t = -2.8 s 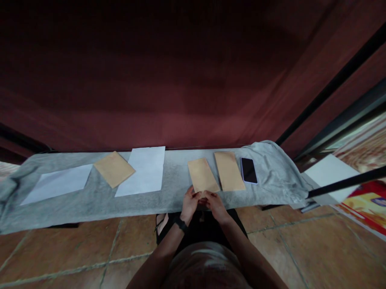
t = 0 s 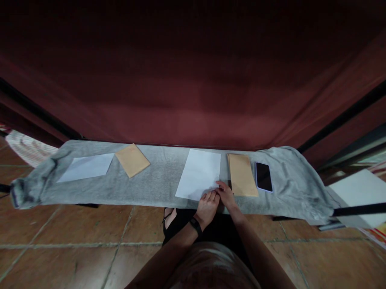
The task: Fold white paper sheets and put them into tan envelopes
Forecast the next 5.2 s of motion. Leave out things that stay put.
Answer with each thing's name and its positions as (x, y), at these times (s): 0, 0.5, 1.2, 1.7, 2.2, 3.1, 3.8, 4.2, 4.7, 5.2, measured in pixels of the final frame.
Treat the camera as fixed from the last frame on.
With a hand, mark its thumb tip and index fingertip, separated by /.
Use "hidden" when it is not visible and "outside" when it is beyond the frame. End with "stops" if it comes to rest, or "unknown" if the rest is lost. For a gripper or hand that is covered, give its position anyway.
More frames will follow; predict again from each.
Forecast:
left hand: (216, 201)/(219, 198) (195, 191)/(192, 182) (195, 189)/(194, 178) (189, 184)/(185, 174) (198, 181)/(193, 171) (197, 181)/(193, 171) (198, 162)/(195, 155) (195, 162)/(195, 156) (188, 161)/(186, 154) (195, 195)/(197, 182)
right hand: (217, 188)/(215, 184) (218, 188)/(214, 183) (202, 187)/(202, 177) (210, 185)/(216, 176) (216, 174)/(216, 174) (199, 170)/(199, 164) (206, 167)/(207, 160) (197, 161)/(197, 156) (206, 162)/(211, 155) (197, 182)/(197, 173)

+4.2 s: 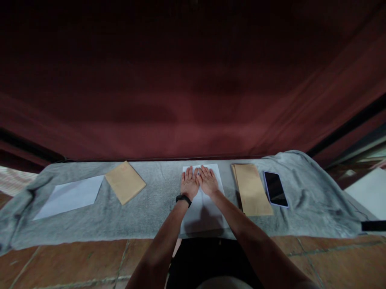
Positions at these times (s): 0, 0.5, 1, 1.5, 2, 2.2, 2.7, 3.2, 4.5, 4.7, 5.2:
left hand: (197, 178)/(196, 169) (190, 177)/(186, 169) (201, 219)/(201, 203) (193, 223)/(186, 208) (204, 224)/(203, 208) (203, 223)/(200, 208) (199, 211)/(196, 196) (195, 196)/(189, 185) (182, 184)/(178, 175) (193, 199)/(191, 187) (191, 233)/(196, 215)
right hand: (199, 176)/(199, 169) (209, 176)/(214, 167) (201, 203)/(201, 191) (216, 215)/(219, 201) (211, 219)/(210, 205) (212, 219)/(213, 204) (214, 210)/(214, 196) (213, 194)/(217, 182) (216, 177)/(219, 169) (208, 197)/(208, 186) (219, 216)/(218, 203)

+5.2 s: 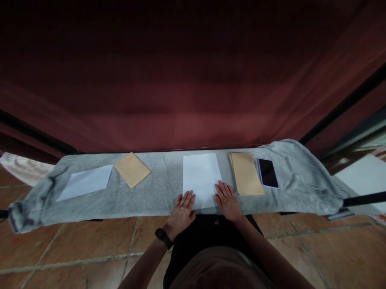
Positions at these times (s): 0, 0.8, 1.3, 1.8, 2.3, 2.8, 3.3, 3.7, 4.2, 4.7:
left hand: (191, 211)/(196, 196) (188, 205)/(193, 201) (184, 200)/(187, 200) (182, 187)/(181, 179) (184, 189)/(181, 178) (193, 186)/(192, 175) (197, 184)/(194, 173) (191, 182)/(186, 173) (202, 179)/(200, 169) (198, 178)/(196, 169)
right hand: (216, 197)/(215, 186) (229, 204)/(221, 192) (225, 194)/(221, 192) (220, 183)/(218, 184) (221, 185)/(220, 179) (210, 182)/(208, 175) (201, 183)/(201, 174) (210, 181)/(212, 171) (209, 179)/(212, 170) (202, 176)/(203, 168)

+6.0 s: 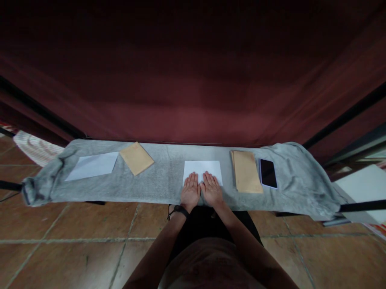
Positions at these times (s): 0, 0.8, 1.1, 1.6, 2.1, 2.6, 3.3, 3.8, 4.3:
left hand: (198, 185)/(197, 174) (206, 180)/(203, 170) (208, 175)/(206, 166) (201, 173)/(202, 164) (198, 172)/(194, 163) (193, 175)/(190, 166) (190, 180)/(186, 169) (193, 187)/(190, 176) (206, 187)/(203, 176)
right hand: (202, 184)/(203, 174) (213, 185)/(217, 175) (213, 185)/(218, 175) (202, 170)/(203, 164) (209, 170)/(213, 162) (214, 172)/(219, 163) (216, 178)/(219, 168) (210, 187)/(214, 175) (214, 188)/(219, 177)

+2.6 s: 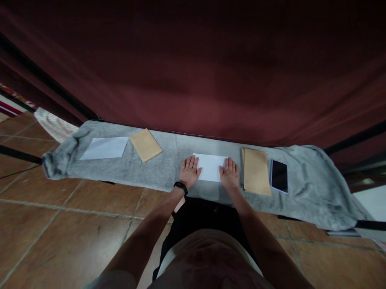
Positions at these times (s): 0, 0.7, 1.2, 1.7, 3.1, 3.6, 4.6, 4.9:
white paper sheet: (210, 168) (209, 168) (210, 168) (210, 168) (210, 168) (210, 157) (208, 171) (208, 170)
left hand: (200, 169)/(197, 159) (197, 173)/(194, 162) (200, 180)/(197, 169) (213, 182)/(210, 170) (196, 170)/(191, 160) (199, 161)/(197, 154) (206, 174)/(206, 164) (204, 173)/(204, 163)
right hand: (221, 168)/(227, 160) (223, 174)/(227, 165) (217, 182)/(221, 171) (221, 184)/(227, 174) (217, 174)/(221, 165) (213, 168)/(209, 162) (212, 174)/(209, 168) (206, 172)/(207, 164)

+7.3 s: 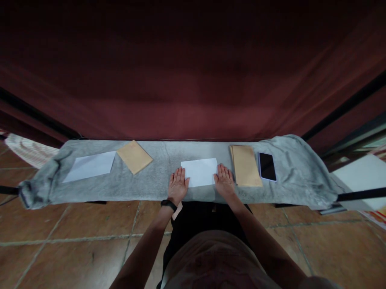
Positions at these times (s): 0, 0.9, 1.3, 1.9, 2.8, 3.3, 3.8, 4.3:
left hand: (188, 179)/(184, 170) (205, 182)/(203, 172) (209, 173)/(204, 164) (203, 174)/(199, 164) (201, 176)/(199, 166) (201, 175)/(198, 165) (195, 176)/(191, 166) (196, 177)/(194, 166)
right hand: (216, 176)/(218, 167) (220, 179)/(221, 180) (220, 179)/(222, 181) (221, 180)/(223, 182) (201, 171)/(201, 165) (205, 170)/(205, 162) (209, 171)/(210, 162) (210, 174)/(212, 165)

